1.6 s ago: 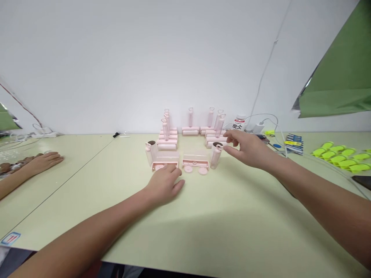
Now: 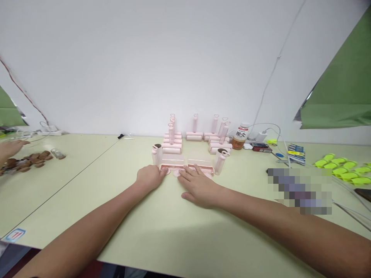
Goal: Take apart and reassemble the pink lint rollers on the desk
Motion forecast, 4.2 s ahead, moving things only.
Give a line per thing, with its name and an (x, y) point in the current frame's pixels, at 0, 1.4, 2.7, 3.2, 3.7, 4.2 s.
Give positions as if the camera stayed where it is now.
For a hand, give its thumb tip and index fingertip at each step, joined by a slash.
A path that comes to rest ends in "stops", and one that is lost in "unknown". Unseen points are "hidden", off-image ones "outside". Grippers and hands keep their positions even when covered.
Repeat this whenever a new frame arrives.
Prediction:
pink lint roller head frame: (195, 134) (190, 127) (212, 178) (196, 174) (221, 202) (215, 212)
clear lint roller cover: (195, 138) (182, 132) (176, 183) (164, 179) stops
white adhesive roll: hidden (184, 130) (203, 181) (185, 179) (204, 207) (201, 210)
clear roller handle tube: (195, 126) (208, 120) (236, 174) (217, 183) hidden hidden
pink handle insert with loop: (196, 117) (230, 111) (259, 171) (241, 187) hidden hidden
left hand: (167, 168)/(157, 179) (177, 164)/(173, 156) (177, 193)/(181, 173) (197, 189)/(191, 178) (209, 221)/(206, 199) (211, 223)/(208, 202)
right hand: (182, 195)/(177, 178) (227, 110)/(224, 114) (222, 174)/(220, 173) (210, 225)/(214, 230) (221, 211)/(219, 206) (219, 218)/(214, 215)

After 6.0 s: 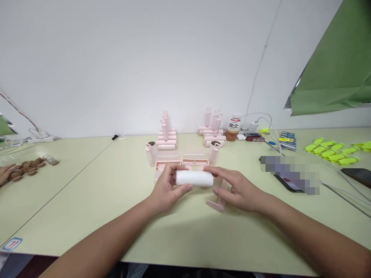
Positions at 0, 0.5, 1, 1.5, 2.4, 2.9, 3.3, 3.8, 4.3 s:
clear lint roller cover: (158, 177) (158, 177) (158, 177) (158, 177) (158, 177) (168, 176) (169, 172) stops
white adhesive roll: (195, 178) (197, 178) (197, 177) (204, 171) (218, 167) (214, 174) (213, 174) (212, 176) (208, 178)
round pink end cap: hidden hidden hidden (178, 180) (183, 193) (179, 192) (179, 188) stops
left hand: (191, 185)/(184, 172) (191, 187)/(180, 174) (190, 186)/(178, 173) (192, 181)/(181, 178) (179, 201)/(179, 206) (174, 195)/(174, 197) (178, 189)/(170, 195) (173, 193)/(172, 190) (171, 190)/(171, 192)
right hand: (215, 188)/(203, 170) (211, 185)/(204, 171) (211, 184)/(205, 171) (218, 170)/(213, 161) (230, 156)/(227, 154) (225, 162)/(222, 158) (223, 165)/(221, 159) (221, 166)/(220, 159) (217, 169)/(215, 161)

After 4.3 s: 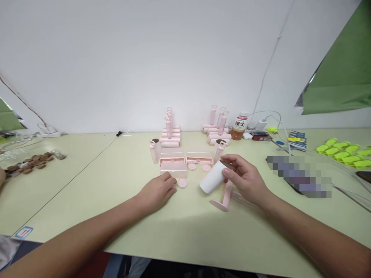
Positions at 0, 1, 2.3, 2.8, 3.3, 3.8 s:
pink lint roller head frame: (227, 195) (226, 192) (204, 199) (206, 202) (202, 200) (202, 201)
white adhesive roll: (213, 177) (149, 161) stops
clear roller handle tube: (242, 200) (248, 202) (214, 196) stops
left hand: (174, 187)/(175, 189) (154, 162)/(146, 158) (212, 196)/(208, 196) (213, 197)/(211, 194) (212, 195)/(211, 192) (217, 197)/(216, 197)
right hand: (222, 168)/(220, 160) (241, 202)/(252, 197) (214, 204)/(208, 197) (214, 206)/(209, 200) (214, 204)/(216, 204) (213, 208)/(211, 207)

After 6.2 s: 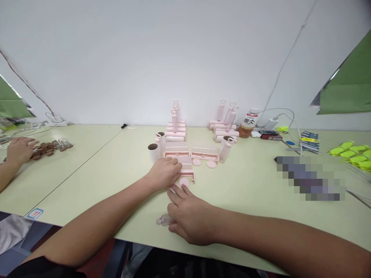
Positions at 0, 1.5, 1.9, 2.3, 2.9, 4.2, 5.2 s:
clear roller handle tube: (165, 221) (171, 161) (160, 159) (151, 162) (155, 165) stops
pink handle insert with loop: hidden (187, 171) (184, 189) (183, 169) (154, 153) stops
pink lint roller frame with handle: (228, 127) (228, 127) (228, 127) (228, 127) (228, 127) (228, 127) (235, 109)
clear lint roller cover: (224, 136) (224, 136) (224, 136) (224, 136) (224, 136) (224, 136) (210, 132)
left hand: (179, 172)/(175, 173) (164, 151)/(165, 154) (156, 142)/(164, 156) (157, 167)/(148, 169) (159, 171)/(152, 172) (205, 201)/(205, 206) (222, 139)/(212, 126)
right hand: (171, 228)/(172, 212) (174, 179)/(181, 182) (172, 200)/(186, 193) (180, 168)/(182, 170) (154, 152)/(156, 155) unknown

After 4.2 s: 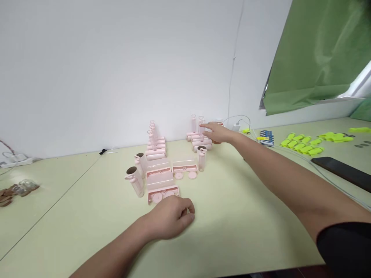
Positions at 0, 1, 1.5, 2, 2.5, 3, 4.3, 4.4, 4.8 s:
pink lint roller frame with handle: (202, 137) (192, 126) (240, 141) (229, 144) (228, 145) (209, 176) (233, 171) (235, 156) (230, 165)
clear lint roller cover: (202, 146) (184, 146) (206, 188) (197, 180) (197, 177) hidden (202, 177) stops
white adhesive roll: hidden (184, 143) (225, 149) (215, 152) (213, 153) (191, 177) (182, 181) (186, 183) (190, 183)
round pink end cap: hidden hidden hidden hidden hidden hidden (177, 171) (183, 172) (188, 172)
left hand: (189, 215)/(191, 221) (188, 153)/(182, 142) (205, 193)/(204, 174) (194, 185)/(193, 179) (198, 181)/(195, 171) (203, 186)/(194, 171) (198, 181)/(190, 181) (201, 186)/(191, 181) (200, 197)/(193, 180)

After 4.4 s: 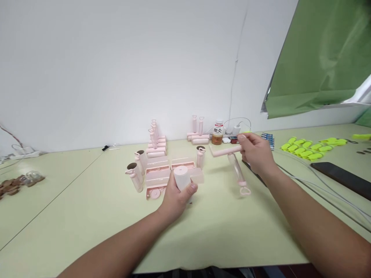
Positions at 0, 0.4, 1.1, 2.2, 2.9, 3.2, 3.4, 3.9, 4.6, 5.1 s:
pink lint roller frame with handle: (231, 157) (228, 166) (222, 167) stops
white adhesive roll: (183, 181) (187, 181) (197, 183) (178, 169) (181, 171) (181, 171) (181, 171) (186, 171) (182, 169) (177, 168)
round pink end cap: (180, 171) (185, 171) (207, 175) (192, 190) (192, 192) (192, 192) (192, 190) (191, 193) (191, 195) (191, 201)
left hand: (197, 184)/(188, 179) (196, 196)/(190, 178) (196, 193)/(199, 176) (181, 170)/(183, 169) (184, 174)/(186, 173) (185, 173)/(186, 173) (185, 174)/(187, 173) (184, 173)/(187, 170) (179, 172)/(187, 172) (175, 170)/(182, 170)
right hand: (237, 137)/(237, 141) (226, 151)/(230, 151) (210, 177)/(202, 172) (192, 182)/(188, 191) (194, 185)/(188, 193) (193, 182)/(188, 193) (194, 183)/(188, 190) (189, 193)/(188, 192) (190, 193)/(193, 196) (192, 199)/(198, 200)

